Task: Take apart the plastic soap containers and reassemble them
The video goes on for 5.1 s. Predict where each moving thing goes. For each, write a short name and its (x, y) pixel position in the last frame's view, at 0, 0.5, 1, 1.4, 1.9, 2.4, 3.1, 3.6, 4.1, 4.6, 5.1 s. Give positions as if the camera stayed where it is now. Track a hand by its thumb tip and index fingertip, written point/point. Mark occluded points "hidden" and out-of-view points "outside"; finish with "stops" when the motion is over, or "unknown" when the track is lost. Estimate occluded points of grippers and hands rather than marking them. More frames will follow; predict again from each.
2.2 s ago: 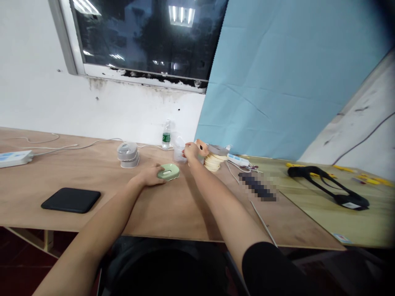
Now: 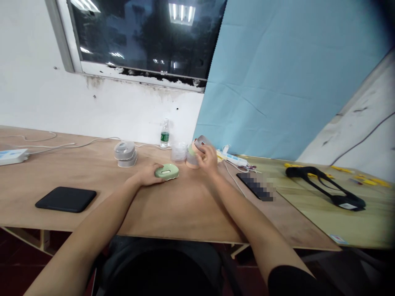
green soap box shell: (167, 171) (168, 171) (170, 172) (169, 170) (169, 166) (169, 166) (196, 147) (205, 139) stops
left hand: (165, 180)/(164, 167) (168, 176)/(165, 158) (169, 178)/(167, 160) (167, 177)/(165, 159) (164, 170)/(166, 166) (161, 157)/(160, 156) (169, 174)/(168, 166) (171, 183)/(170, 170) (169, 190)/(170, 171) (170, 185)/(169, 167) (170, 184)/(169, 169)
right hand: (196, 156)/(197, 149) (175, 180)/(172, 169) (179, 174)/(177, 167) (179, 175)/(177, 168) (182, 173)/(179, 163) (184, 172)/(179, 164) (198, 162)/(195, 162) (211, 146)/(208, 145) (213, 149)/(208, 145) (210, 156)/(208, 151) (179, 189)/(180, 183)

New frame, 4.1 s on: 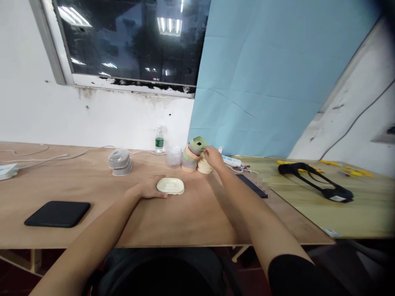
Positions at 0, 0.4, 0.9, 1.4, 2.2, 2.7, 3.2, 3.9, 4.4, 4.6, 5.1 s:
cream soap box base: (170, 186) (170, 183) (169, 183) (187, 181) (211, 179) (216, 179) stops
grey soap box shell: (119, 160) (119, 160) (119, 160) (122, 158) (148, 159) (168, 181) (169, 185) (172, 179) stops
clear plastic lid: (118, 154) (118, 154) (118, 154) (121, 154) (148, 155) (168, 177) (163, 174) (157, 171) (155, 171) (155, 171) (157, 169)
cream soap box base: hidden hidden hidden hidden hidden hidden (167, 195) (172, 186) stops
left hand: (165, 196)/(166, 176) (166, 190)/(164, 173) (166, 190)/(165, 174) (135, 161)/(124, 153) (147, 166)/(141, 156) (165, 193)/(165, 172) unknown
right hand: (207, 151)/(202, 148) (203, 159)/(201, 154) (175, 194)/(176, 188) unknown

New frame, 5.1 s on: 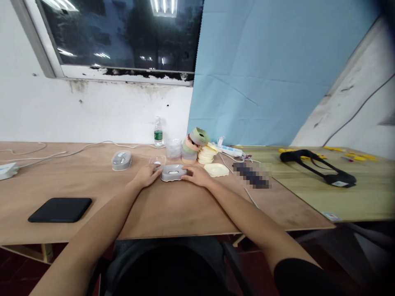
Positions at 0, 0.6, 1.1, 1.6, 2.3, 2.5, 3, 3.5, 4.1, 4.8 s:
cream soap box base: (217, 170) (217, 170) (217, 170) (217, 170) (217, 170) (217, 170) (217, 170) (217, 170) (205, 171) (204, 170)
grey soap box shell: (173, 172) (173, 172) (173, 172) (173, 170) (172, 164) (171, 162) (179, 166) stops
left hand: (162, 170)/(161, 166) (161, 170)/(158, 165) (167, 179)/(166, 161) (169, 187)/(169, 162) (165, 162)/(166, 166) (158, 159)/(162, 165) (155, 168)/(148, 165) (158, 167)/(151, 158) (172, 179)/(172, 171) (172, 187)/(171, 178)
right hand: (182, 177)/(181, 168) (182, 177)/(181, 168) (182, 175)/(182, 167) (183, 171)/(183, 167) (182, 172)/(179, 164) (182, 172)/(179, 170) (188, 167)/(185, 166) (195, 164)/(194, 163) (196, 167)/(196, 166) (195, 165)/(192, 166)

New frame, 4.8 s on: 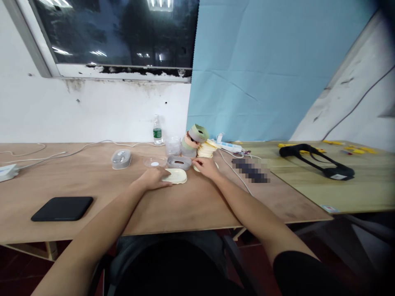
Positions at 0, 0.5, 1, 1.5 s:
cream soap box base: (175, 176) (175, 169) (211, 154) (207, 164)
left hand: (172, 184)/(171, 175) (166, 166)/(168, 167) (137, 159)/(128, 155) (136, 160)/(126, 155)
right hand: (194, 162)/(192, 163) (184, 169)/(184, 164) (219, 149)/(218, 150) (214, 161)/(218, 165)

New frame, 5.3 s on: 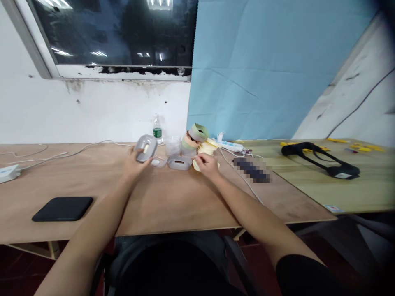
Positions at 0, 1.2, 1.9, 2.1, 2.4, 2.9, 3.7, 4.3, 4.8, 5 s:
grey soap box shell: (146, 149) hidden (177, 150) (178, 153) (176, 159) stops
cream soap box base: (200, 160) (203, 161) (209, 161) stops
flat black case: (63, 209) (63, 209) (63, 209) (63, 209) (63, 209) (63, 209) (148, 205) (256, 166) (280, 178) (290, 183)
right hand: (195, 157)/(194, 159) (207, 165)/(206, 163) (180, 158)/(178, 157) (182, 162)/(178, 160) (180, 165)/(173, 160) (178, 164)/(172, 160) (148, 222)/(140, 188) (256, 174)/(262, 160) unknown

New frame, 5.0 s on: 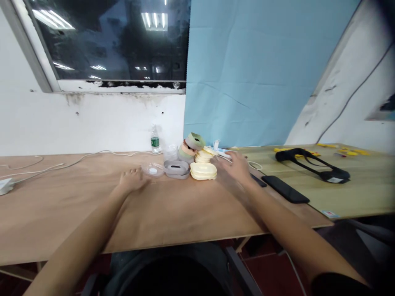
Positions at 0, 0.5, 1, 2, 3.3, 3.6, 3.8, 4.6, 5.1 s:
cream soap box base: (203, 169) (203, 169) (203, 169) (196, 170) (196, 170) (195, 170) (194, 169) (173, 194) (172, 192)
left hand: (149, 179)/(140, 170) (154, 174)/(147, 165) (150, 173)/(145, 169) (148, 172)/(141, 167) (149, 173)/(141, 167) (149, 173)/(140, 166) (149, 173)/(139, 165) (168, 187)/(170, 183) (163, 183)/(161, 181)
right hand: (222, 161)/(226, 153) (184, 175)/(183, 166) (185, 173)/(186, 166) (193, 174)/(199, 164) (197, 168)/(199, 163) (193, 176)/(197, 166) (193, 173)/(197, 168) (175, 184)/(173, 183) (180, 180)/(178, 176)

